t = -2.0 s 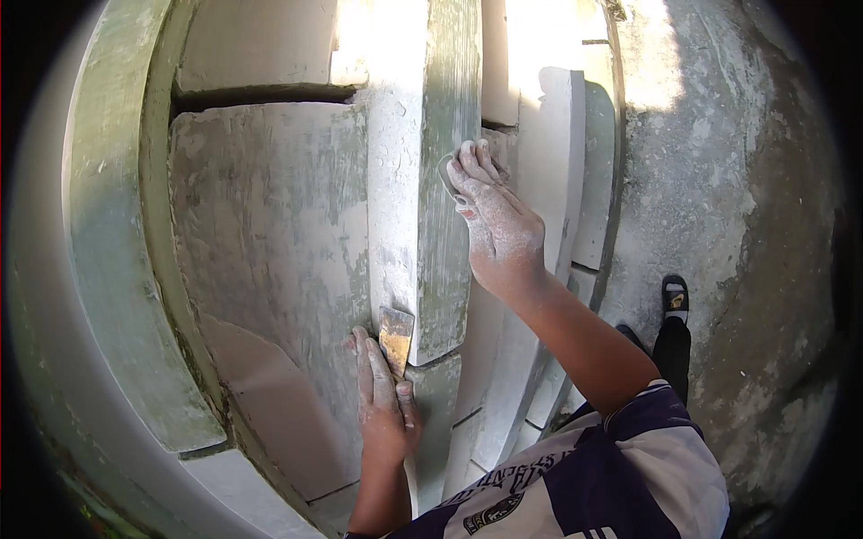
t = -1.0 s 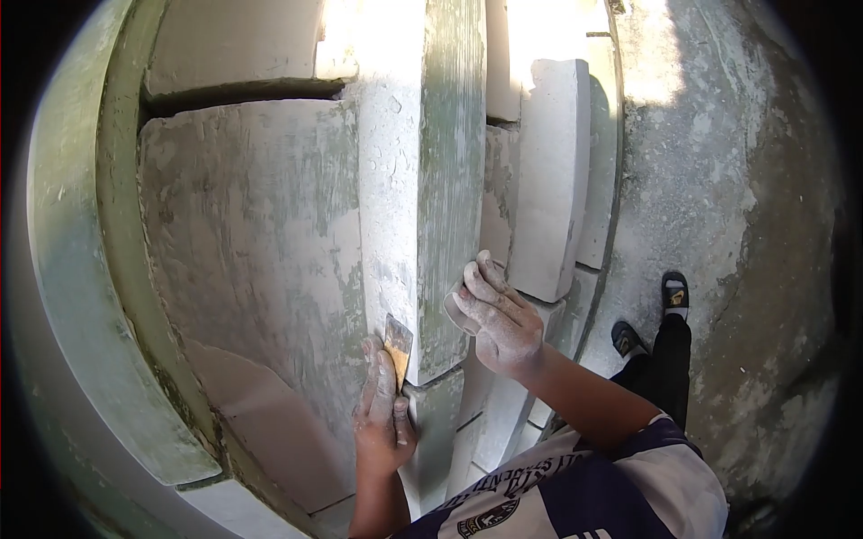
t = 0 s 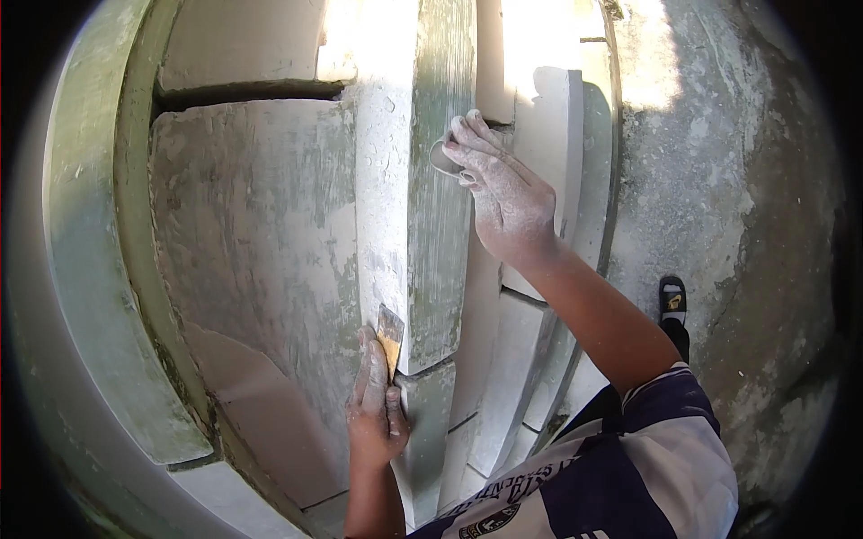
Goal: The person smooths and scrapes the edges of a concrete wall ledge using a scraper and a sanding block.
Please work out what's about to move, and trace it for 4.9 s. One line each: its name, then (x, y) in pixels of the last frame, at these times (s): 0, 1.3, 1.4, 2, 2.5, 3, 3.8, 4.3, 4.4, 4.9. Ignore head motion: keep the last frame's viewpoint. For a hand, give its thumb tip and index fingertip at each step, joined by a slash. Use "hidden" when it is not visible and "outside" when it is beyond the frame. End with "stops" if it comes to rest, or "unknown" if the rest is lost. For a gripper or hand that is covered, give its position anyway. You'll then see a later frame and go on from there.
folded gray-white sandpaper: (449, 155) (470, 245) (453, 232) (440, 231) (438, 236) (447, 311) (458, 350) (423, 204) (431, 321) (452, 85)
right hand: (466, 168)/(448, 148) (474, 274)/(473, 273) (458, 240)/(459, 236) (446, 239)/(436, 229) (448, 228)/(418, 210) (441, 333)/(419, 320) (453, 373)/(436, 374) (426, 209)/(402, 189) (423, 355)/(402, 348) (461, 114)/(441, 90)

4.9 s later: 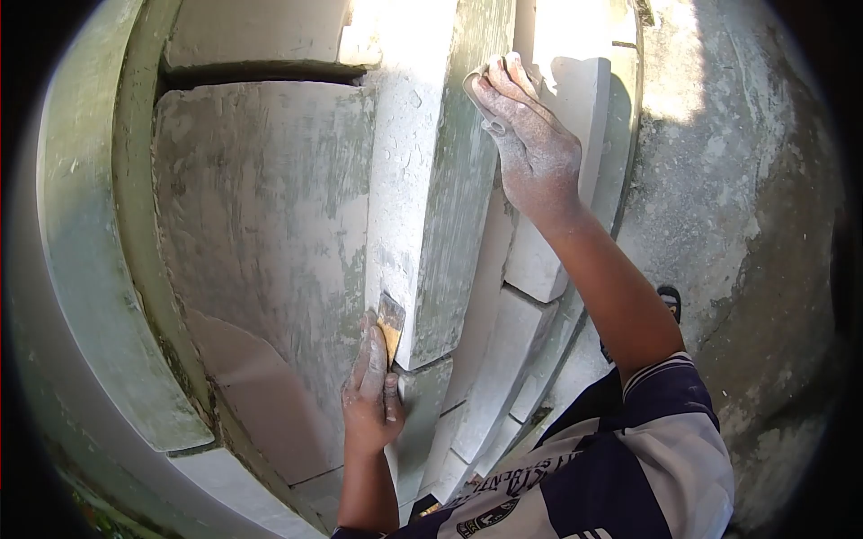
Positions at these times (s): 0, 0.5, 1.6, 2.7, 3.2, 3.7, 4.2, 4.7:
folded gray-white sandpaper: (483, 85) (488, 165) (470, 150) (451, 348) (475, 76) (458, 223) (445, 345) (448, 259)
right hand: (488, 116)/(471, 89) (489, 180)/(475, 162) (467, 175)/(456, 153) (446, 357)/(431, 358) (475, 110)/(466, 78) (452, 229)/(436, 215) (439, 353)/(420, 353) (436, 280)/(420, 263)

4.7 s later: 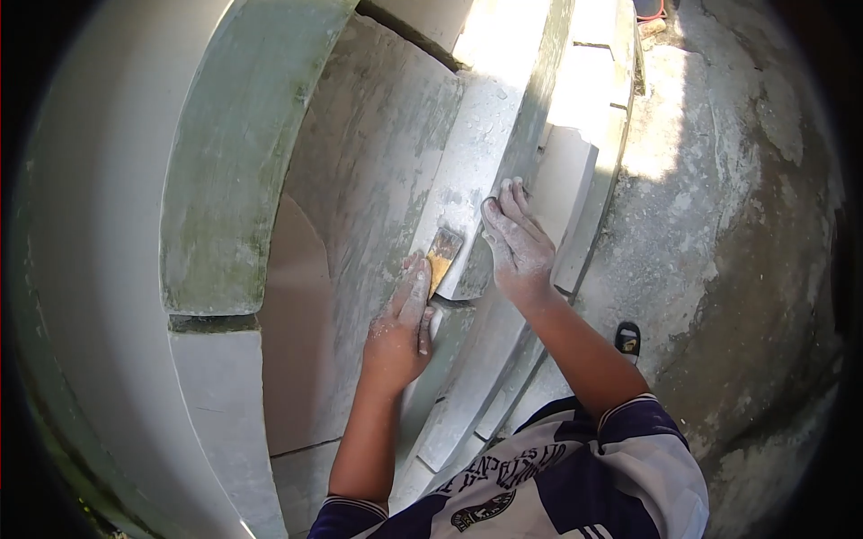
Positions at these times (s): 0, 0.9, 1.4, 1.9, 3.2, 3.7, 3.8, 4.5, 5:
rusty metal scraper with dark handle: (438, 269) (504, 420) (480, 415) (485, 393) (456, 457) (486, 425) (476, 433) (467, 410) (451, 420)
folded gray-white sandpaper: (504, 202) (537, 404) (489, 422) (491, 399) (444, 475) (460, 465) (457, 468) (441, 470) (442, 469)
left hand: (422, 314)/(424, 262) (496, 436)/(485, 406) (479, 432)/(483, 403) (502, 408)/(491, 391) (451, 478)/(447, 463) (459, 468)/(470, 459) (455, 472)/(462, 462) (430, 475)/(454, 468) (433, 473)/(452, 463)
right hand: (488, 222)/(485, 201) (538, 394)/(539, 384) (487, 414)/(486, 406) (485, 401)/(479, 389) (434, 453)/(435, 445) (472, 433)/(471, 420) (468, 444)/(462, 430) (470, 415)/(456, 413) (453, 425)/(444, 422)

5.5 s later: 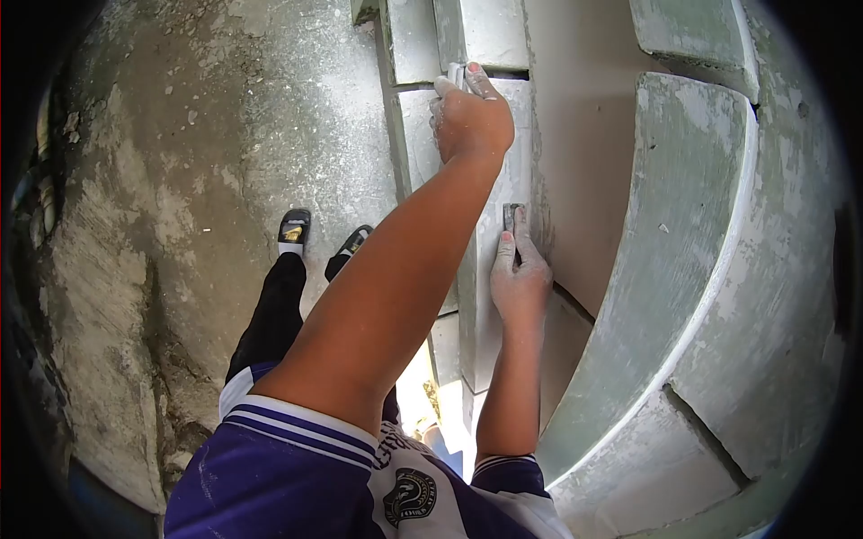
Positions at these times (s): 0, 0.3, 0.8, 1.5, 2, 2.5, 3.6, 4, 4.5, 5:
rusty metal scraper with dark handle: (514, 243) (515, 222) (513, 231) (513, 181) (516, 153) (510, 108) (502, 138) (496, 124) stops
left hand: (474, 72)/(440, 91) (472, 69)/(437, 90) (470, 64)/(434, 87) (474, 70)/(436, 84) (472, 70)/(441, 85) (458, 69)/(447, 83) (446, 76)/(446, 87) stops
right hand: (507, 236)/(519, 211) (509, 215)/(520, 191) (507, 222)/(519, 196) (508, 177)/(518, 154) (509, 148)/(517, 130) (505, 107)/(513, 89) (501, 133)/(500, 111) (498, 123)/(499, 103) (505, 134)/(503, 115) (502, 122)/(495, 99)

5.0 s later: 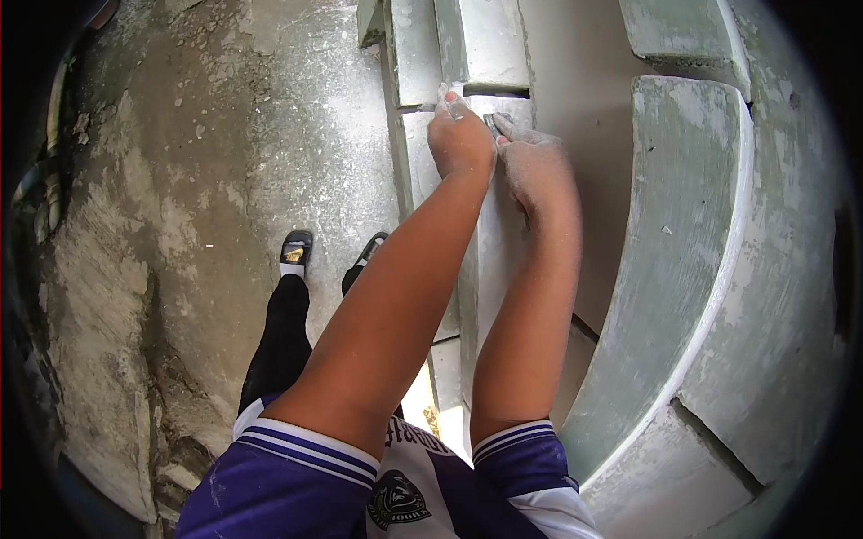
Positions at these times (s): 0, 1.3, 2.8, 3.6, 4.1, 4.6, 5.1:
rusty metal scraper with dark handle: (495, 137) (492, 271) (504, 270) (507, 292) (495, 344) (483, 360) (483, 358)
right hand: (503, 140)/(496, 118) (482, 276)/(485, 251) (499, 265)/(505, 245) (503, 280)/(511, 260) (487, 340)/(493, 323) (474, 357)/(481, 334) (476, 355)/(480, 334)

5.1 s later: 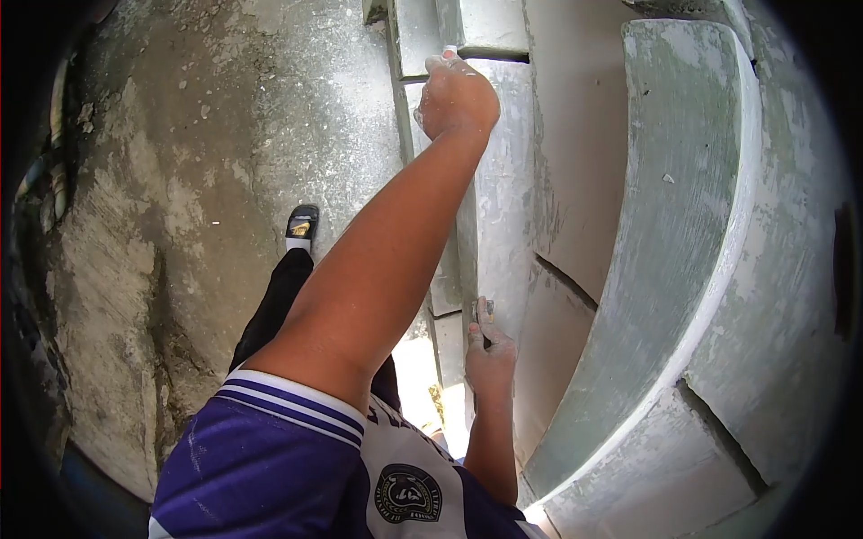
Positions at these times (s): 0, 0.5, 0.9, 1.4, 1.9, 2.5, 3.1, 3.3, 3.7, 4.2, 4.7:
rusty metal scraper with dark handle: (483, 330) (481, 326) (473, 352) (450, 346) (461, 218) (756, 221) (823, 190) (795, 191) (817, 149) hidden hidden
folded gray-white sandpaper: (448, 54) (446, 56) (217, 230) (157, 265) (258, 82) outside hidden hidden hidden hidden hidden
left hand: (451, 57)/(443, 72) (448, 62)/(432, 72) (219, 222)/(208, 239) (164, 263)/(160, 271) (278, 81)/(267, 108) unknown
right hand: (475, 327)/(480, 305) (474, 323)/(482, 299) (466, 338)/(484, 312) (427, 341)/(459, 296) (443, 216)/(470, 161) (715, 230)/(775, 144) unknown

